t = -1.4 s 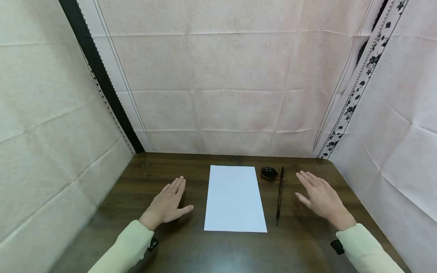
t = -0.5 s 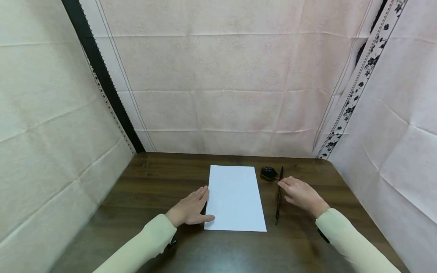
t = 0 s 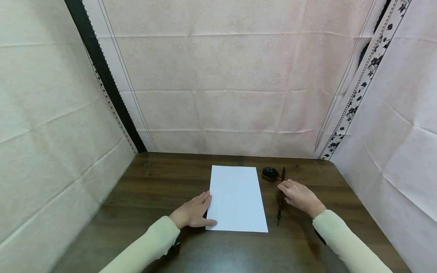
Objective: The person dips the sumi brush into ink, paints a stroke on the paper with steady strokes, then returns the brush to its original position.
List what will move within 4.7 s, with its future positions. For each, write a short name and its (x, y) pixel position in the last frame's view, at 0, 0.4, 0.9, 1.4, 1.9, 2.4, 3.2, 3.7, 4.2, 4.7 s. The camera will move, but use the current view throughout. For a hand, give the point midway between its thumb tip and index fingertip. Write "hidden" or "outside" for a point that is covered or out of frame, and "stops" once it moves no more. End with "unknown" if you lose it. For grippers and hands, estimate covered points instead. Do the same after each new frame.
dark sumi brush: (281, 196) (281, 196) (281, 196) (282, 197) (281, 193) (283, 181) (290, 156) (292, 149) (289, 151) (289, 156)
right hand: (281, 192) (280, 192) (281, 193) (282, 193) (282, 190) (282, 181) (287, 159) (287, 153) (283, 154) (283, 159)

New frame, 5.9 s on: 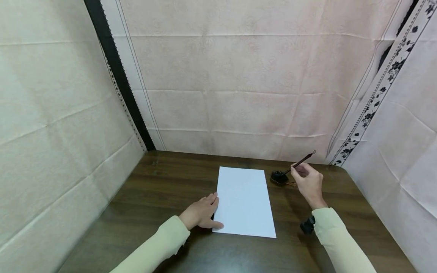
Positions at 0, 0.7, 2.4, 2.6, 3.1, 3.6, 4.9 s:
dark sumi brush: (298, 163) (296, 163) (309, 166) (309, 165) stops
right hand: (290, 167) (288, 168) (305, 167) (305, 167) (305, 165) (304, 163) (300, 165)

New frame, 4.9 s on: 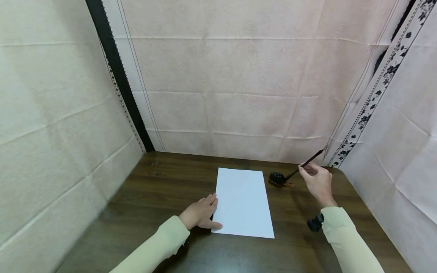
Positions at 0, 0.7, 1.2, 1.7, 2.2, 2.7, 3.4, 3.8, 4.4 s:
dark sumi brush: (304, 165) (305, 166) (305, 161) (299, 152) (277, 153) (259, 159) (245, 167) (242, 172) (242, 177)
right hand: (298, 166) (300, 167) (301, 162) (293, 154) (271, 156) (253, 162) (239, 171) (237, 175) (238, 179)

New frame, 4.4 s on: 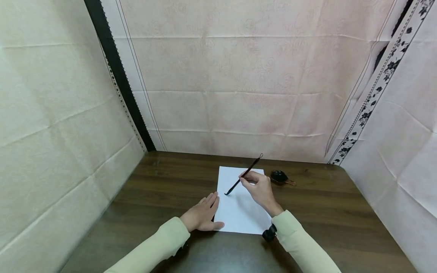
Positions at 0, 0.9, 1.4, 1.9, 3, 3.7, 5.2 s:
dark sumi brush: (243, 175) (251, 175) (256, 175) (263, 175) (273, 173) (296, 159) (289, 190)
right hand: (239, 178) (246, 178) (252, 178) (258, 178) (269, 176) (291, 163) (287, 189)

